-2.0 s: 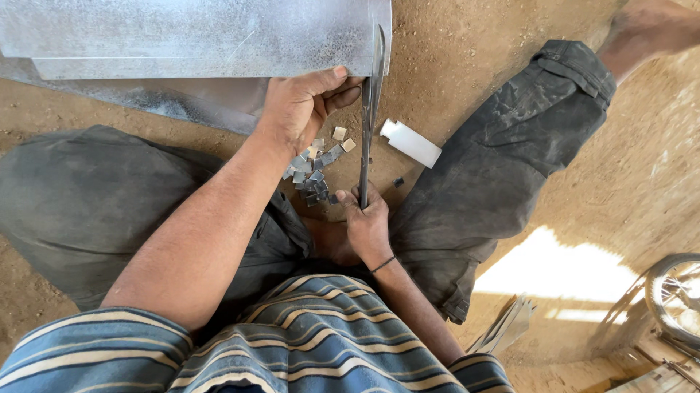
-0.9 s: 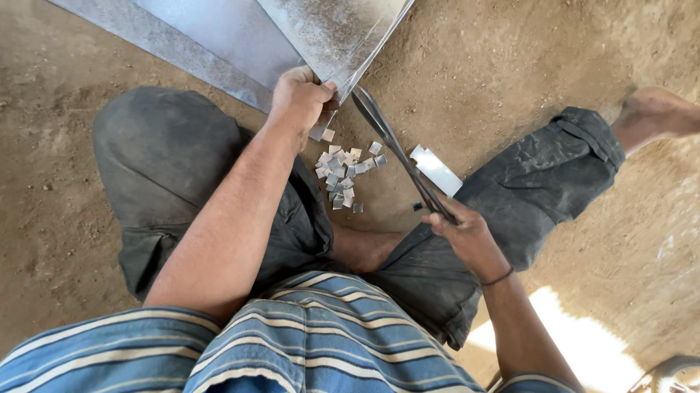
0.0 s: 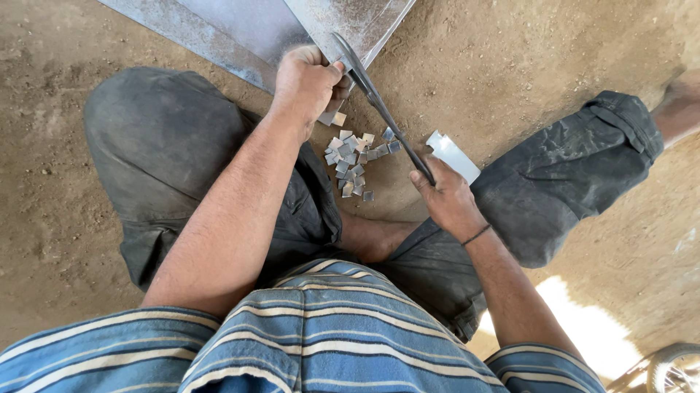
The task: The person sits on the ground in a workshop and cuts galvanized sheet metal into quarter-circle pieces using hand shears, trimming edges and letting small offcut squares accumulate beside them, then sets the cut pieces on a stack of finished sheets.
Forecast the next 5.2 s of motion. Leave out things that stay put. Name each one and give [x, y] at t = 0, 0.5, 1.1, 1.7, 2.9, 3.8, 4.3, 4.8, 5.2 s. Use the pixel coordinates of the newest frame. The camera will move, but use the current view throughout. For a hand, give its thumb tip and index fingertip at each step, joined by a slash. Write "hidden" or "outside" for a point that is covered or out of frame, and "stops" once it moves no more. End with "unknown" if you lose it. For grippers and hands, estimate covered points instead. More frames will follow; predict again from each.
metal hand shears: [383, 107] [381, 104] [378, 106] [396, 143] [443, 149] [397, 148] [388, 111] stops
quarter-circle galvanized sheet: [352, 22] [350, 22] [345, 2] outside outside outside outside outside outside
left hand: [340, 65]/[343, 73] [340, 65]/[348, 76] [332, 56]/[340, 66] [312, 7]/[332, 46] outside [344, 14]/[349, 26] [371, 39]/[369, 49] [373, 44]/[375, 55] [374, 45]/[377, 56]
right hand: [413, 173]/[423, 163] [407, 170]/[420, 173] [401, 163]/[417, 168] [397, 216]/[396, 194] [419, 202]/[411, 187] [385, 222]/[383, 207] [368, 193]/[385, 162] [365, 194]/[387, 161] [368, 187]/[370, 187]

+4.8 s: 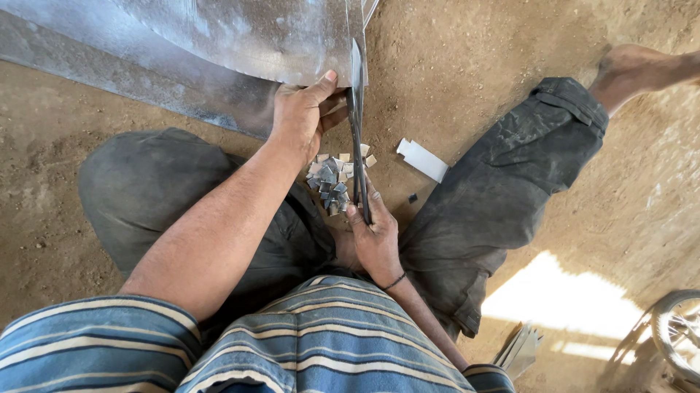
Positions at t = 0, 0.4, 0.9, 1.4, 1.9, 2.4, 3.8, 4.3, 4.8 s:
metal hand shears: [358, 129] [358, 127] [354, 127] [352, 127] [362, 167] [342, 127] [323, 104] [320, 103] [359, 177]
quarter-circle galvanized sheet: [246, 35] [255, 41] [265, 47] [273, 46] [318, 46] [301, 32] [289, 44] [301, 40] [338, 22]
left hand: [332, 73]/[335, 82] [332, 74]/[337, 83] [330, 79]/[332, 87] [329, 80]/[330, 87] [329, 76]/[323, 82] [275, 57]/[285, 70] [287, 66]/[295, 84] [284, 62]/[293, 72] [320, 141]/[311, 140]
right hand: [349, 208]/[364, 175] [351, 201]/[353, 200] [339, 206]/[343, 208] [337, 205]/[341, 210] [359, 247]/[359, 216] [377, 194]/[375, 184] [355, 174]/[370, 178] [347, 168]/[363, 171] [380, 232]/[370, 203]

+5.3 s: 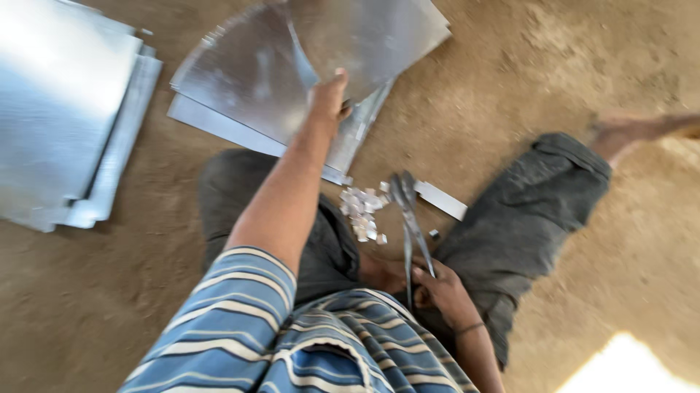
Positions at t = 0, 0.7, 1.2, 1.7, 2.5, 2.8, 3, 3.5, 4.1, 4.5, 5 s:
metal hand shears: [410, 227] [406, 219] [394, 214] stops
small notched metal marking gauge: [440, 199] [440, 199] [440, 199] [429, 194] [379, 236] [387, 240] [371, 243] [361, 235] [363, 141] [407, 271] [329, 217]
quarter-circle galvanized sheet: [361, 38] outside [21, 187] stops
quarter-circle galvanized sheet: [257, 82] [257, 82] [257, 82] [269, 102] [220, 194] [222, 189] [218, 186] [217, 189] [217, 186] [219, 175] [208, 178]
left hand: [344, 53]/[346, 65] [16, 169]/[19, 179] [289, 101]/[287, 117] [220, 169]/[233, 164] [315, 237]/[330, 231] [317, 243]/[333, 239] [319, 245]/[336, 244] [323, 246]/[341, 246] [322, 248]/[338, 248] [316, 229]/[336, 229] [304, 217]/[330, 214]
right hand: [418, 270]/[410, 261] [416, 254]/[410, 253] [402, 261]/[411, 256] [429, 205]/[447, 196] [379, 237]/[377, 231] [365, 244]/[354, 237] [344, 265]/[335, 253] [368, 237]/[366, 228] [350, 136]/[346, 141] [359, 278]/[356, 277] [336, 225]/[344, 215]

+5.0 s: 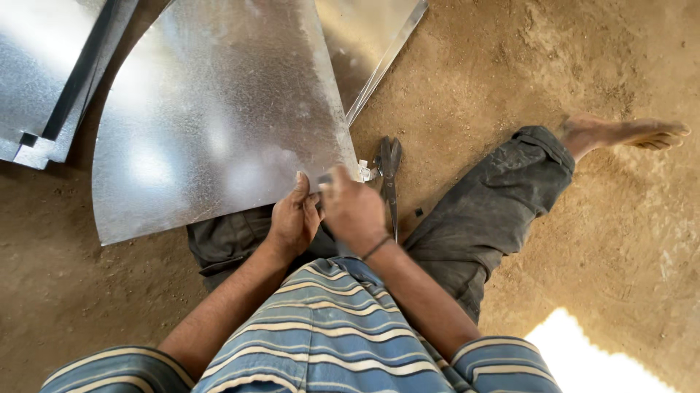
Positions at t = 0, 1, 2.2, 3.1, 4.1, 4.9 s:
metal hand shears: [389, 183] [389, 183] [388, 151] [382, 157] [373, 176] [359, 151]
small notched metal marking gauge: [326, 180] [418, 196] [441, 195] stops
quarter-circle galvanized sheet: [219, 115] [232, 109] [294, 85] [293, 89] [337, 84] [348, 102]
left hand: [298, 179]/[324, 179] [313, 182]/[322, 177] [364, 112]/[367, 116] [362, 111]/[364, 113] [354, 108]/[353, 109] [334, 117]/[337, 124]
right hand: [330, 190]/[338, 181] [421, 176]/[440, 177] [376, 223]/[389, 189] [363, 216]/[365, 222] [375, 246]/[371, 232] [385, 201]/[387, 192]

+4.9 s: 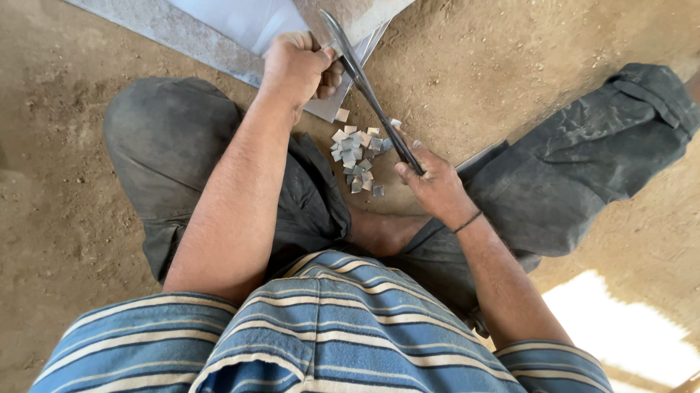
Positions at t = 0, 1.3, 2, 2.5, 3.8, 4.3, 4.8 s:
metal hand shears: [370, 93] [363, 91] [369, 119] [448, 143] [435, 132] stops
small notched metal marking gauge: [482, 159] [482, 159] [482, 159] [482, 159] [478, 155] [437, 240] [430, 307]
quarter-circle galvanized sheet: [352, 16] [351, 21] outside outside [158, 157] [181, 96] [184, 103]
left hand: [330, 47]/[335, 58] [327, 52]/[332, 59] [311, 1]/[327, 35] [343, 34]/[324, 37] [185, 288]/[187, 260] [291, 215]/[304, 201] [304, 216]/[315, 200]
right hand: [400, 168]/[405, 152] [389, 158]/[397, 157] [391, 190]/[388, 176] [414, 177]/[407, 174] [448, 149]/[494, 143] [440, 208]/[449, 195] [356, 262]/[342, 254]

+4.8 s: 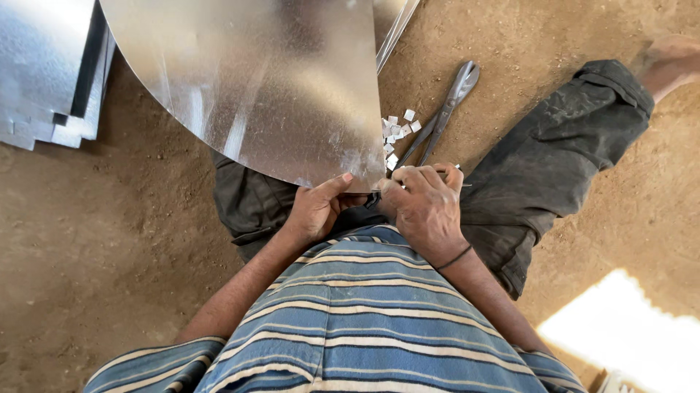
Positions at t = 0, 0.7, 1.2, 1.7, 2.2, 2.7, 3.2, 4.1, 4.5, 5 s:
small notched metal marking gauge: [462, 183] [374, 174] [379, 169] [355, 169] [408, 98] [430, 153] [316, 103] [309, 47] [317, 107] [322, 153]
quarter-circle galvanized sheet: [262, 82] [261, 82] [260, 66] [293, 51] [233, 164] [209, 166] [188, 164] [196, 166] [190, 167] [205, 178]
left hand: [344, 177]/[352, 169] [345, 176]/[353, 169] [338, 174]/[349, 171] [200, 68]/[232, 36] [304, 245]/[301, 239] [284, 35]/[261, 14] [285, 53]/[279, 36] [289, 52]/[282, 38] [288, 55]/[279, 43] [186, 158]/[106, 123]
right hand: [393, 195]/[381, 186] [386, 175]/[380, 167] [374, 167]/[376, 149] [352, 173]/[355, 153] [403, 93]/[401, 83] [368, 153]/[354, 143] [335, 112]/[325, 105] [317, 44]/[315, 39] [334, 110]/[329, 104] [338, 159]/[323, 151]

